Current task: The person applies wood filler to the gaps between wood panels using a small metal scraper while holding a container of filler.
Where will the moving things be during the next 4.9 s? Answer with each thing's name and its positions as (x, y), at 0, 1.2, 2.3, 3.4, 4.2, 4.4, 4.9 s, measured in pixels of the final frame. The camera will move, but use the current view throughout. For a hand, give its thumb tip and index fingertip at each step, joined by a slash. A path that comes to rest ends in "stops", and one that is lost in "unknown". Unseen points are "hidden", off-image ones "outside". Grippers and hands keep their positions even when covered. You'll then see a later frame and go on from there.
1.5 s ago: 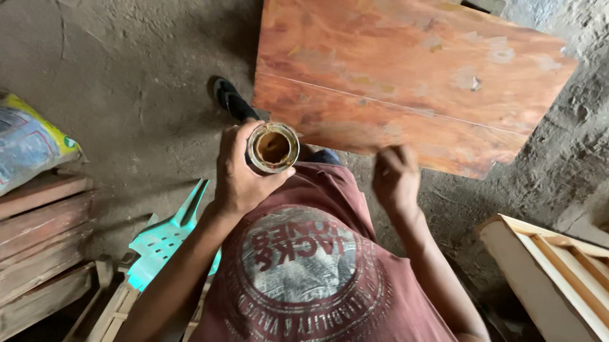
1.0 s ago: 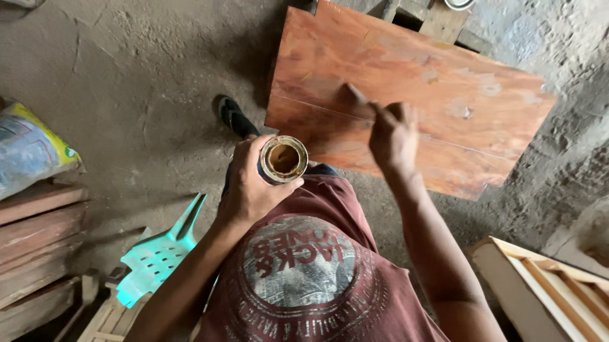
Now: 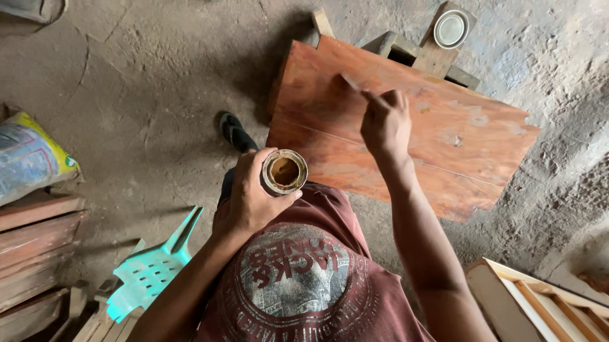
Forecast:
open tin of wood filler: (285, 172) (284, 169) (282, 169) (278, 174) (280, 169) (284, 171) (331, 160)
small metal scraper: (357, 88) (341, 62) (351, 52) (357, 56) (369, 88) (341, 98) (392, 97)
left hand: (298, 191)/(275, 149) (299, 190)/(275, 149) (297, 189)/(272, 149) (293, 192)/(268, 152) (293, 190)/(270, 148) (296, 189)/(272, 147) (335, 173)/(329, 138)
right hand: (380, 99)/(370, 90) (359, 84)/(351, 68) (361, 73)/(354, 59) (363, 77)/(357, 71) (377, 100)/(370, 90) (362, 112)/(349, 105) (404, 120)/(399, 108)

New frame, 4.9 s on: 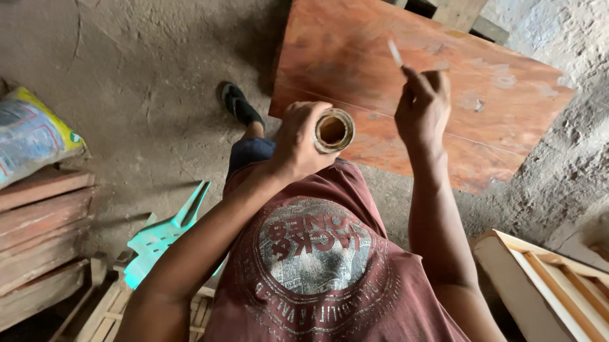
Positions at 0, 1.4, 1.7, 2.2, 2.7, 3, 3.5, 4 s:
open tin of wood filler: (332, 130) (345, 144) (345, 144) (345, 144) (345, 144) (345, 144) (345, 138) (277, 86)
small metal scraper: (397, 57) (401, 90) (399, 91) (392, 94) (385, 97) (390, 87) (383, 59) (345, 52)
left hand: (337, 143)/(329, 105) (305, 202)/(269, 129) (315, 194)/(284, 122) (306, 213)/(268, 128) (288, 241)/(225, 118) (339, 203)/(332, 108) (346, 148)/(344, 113) (284, 113)/(271, 56)
right hand: (410, 83)/(404, 69) (415, 116)/(409, 101) (413, 118)/(408, 103) (422, 101)/(417, 87) (399, 120)/(393, 107) (401, 110)/(398, 96) (391, 86)/(385, 73) (357, 78)/(349, 65)

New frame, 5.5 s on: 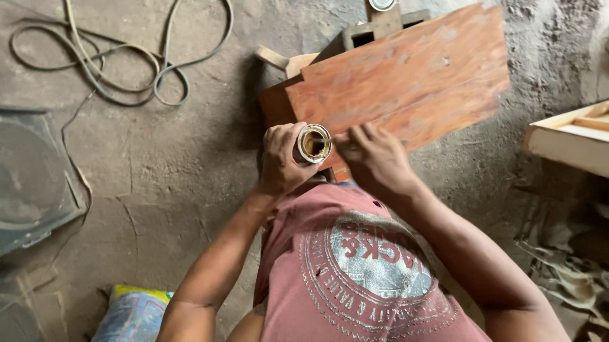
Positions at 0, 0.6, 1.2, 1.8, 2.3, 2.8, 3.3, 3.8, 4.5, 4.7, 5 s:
open tin of wood filler: (313, 143) (297, 138) (286, 141) (287, 143) (290, 141) (296, 151) (405, 157) (393, 163) (375, 149) (360, 114) (356, 108)
small metal scraper: (328, 142) (343, 87) (327, 94) (333, 89) (322, 86) (355, 76) (462, 81) (475, 92) (442, 100) (429, 85) (410, 78)
left hand: (321, 156)/(303, 124) (310, 154)/(287, 122) (300, 157)/(275, 126) (301, 158)/(278, 127) (304, 156)/(280, 124) (313, 162)/(282, 140) (411, 160)/(380, 146) (401, 165)/(374, 151) (378, 149)/(358, 134) (366, 115)/(344, 102) (367, 117)/(331, 100)
right hand: (348, 153)/(341, 142) (362, 101)/(353, 92) (342, 106)/(333, 99) (349, 100)/(343, 95) (331, 99)/(326, 93) (374, 92)/(373, 92) (474, 92)/(467, 82) (491, 105)/(487, 97) (462, 111)/(455, 103) (452, 94)/(441, 88) (430, 80)/(420, 76)

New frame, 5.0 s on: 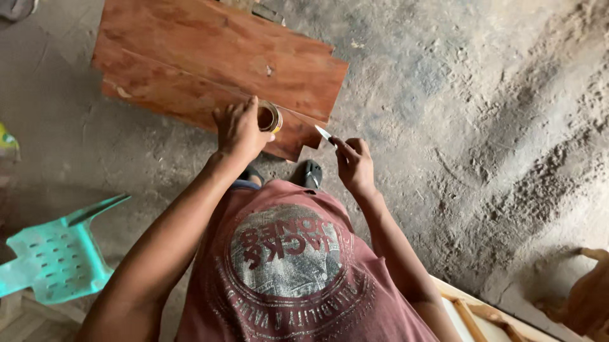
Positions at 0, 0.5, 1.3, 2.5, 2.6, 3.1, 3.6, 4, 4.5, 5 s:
small metal scraper: (326, 135) (338, 141) (333, 133) (340, 122) (337, 118) (343, 119) (342, 122) (333, 133) (332, 116) (333, 112)
right hand: (340, 150)/(333, 138) (357, 153)/(348, 144) (350, 145)/(339, 138) (352, 137)/(343, 128) (353, 132)/(346, 122) (359, 133)/(350, 124) (355, 137)/(346, 129) (352, 143)/(342, 135) (346, 128)/(335, 120) (348, 125)/(338, 117)

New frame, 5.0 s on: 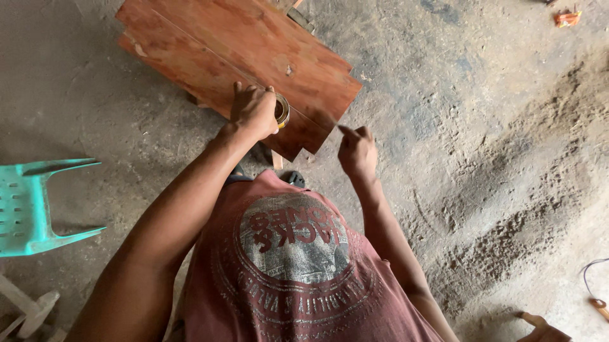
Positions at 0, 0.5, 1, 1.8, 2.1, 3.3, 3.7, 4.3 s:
open tin of wood filler: (279, 110) (280, 110) (280, 112) (276, 110) (277, 111) (307, 157) (247, 126) (252, 131)
small metal scraper: (335, 123) (338, 114) (344, 104) (357, 91) (337, 115) (330, 168) (331, 123) (327, 118)
left hand: (273, 123)/(269, 92) (273, 123)/(270, 93) (272, 123)/(270, 93) (272, 126)/(268, 96) (275, 126)/(269, 93) (310, 175)/(310, 128) (261, 142)/(241, 98) (258, 153)/(237, 111)
right hand: (345, 138)/(338, 128) (349, 130)/(342, 120) (360, 109)/(351, 101) (364, 103)/(356, 95) (341, 121)/(334, 112) (341, 190)/(338, 181) (343, 138)/(340, 130) (331, 140)/(328, 127)

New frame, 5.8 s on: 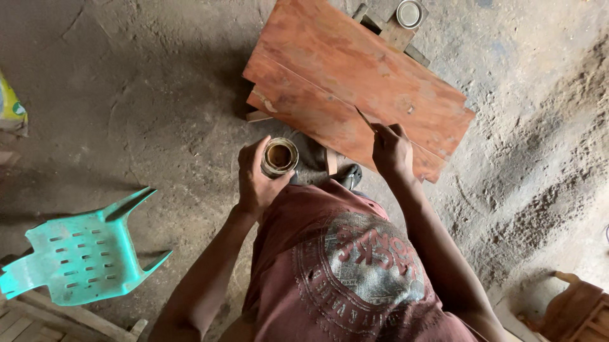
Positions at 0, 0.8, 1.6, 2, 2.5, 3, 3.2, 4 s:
open tin of wood filler: (279, 157) (285, 157) (289, 152) (289, 153) (290, 153) (296, 156) (301, 157) (309, 159)
small metal scraper: (365, 119) (368, 121) (351, 118) (356, 115) (347, 153) (370, 161) (357, 163) (361, 142)
left hand: (290, 171)/(268, 137) (297, 171)/(265, 130) (301, 166)/(271, 125) (301, 167)/(272, 124) (301, 168)/(274, 125) (304, 173)/(283, 128) (309, 174)/(290, 128) (318, 177)/(295, 129)
right hand: (377, 134)/(374, 126) (377, 133)/(370, 124) (362, 133)/(356, 124) (356, 122)/(347, 114) (366, 165)/(357, 159) (380, 176)/(373, 165) (371, 178)/(363, 166) (379, 157)/(372, 148)

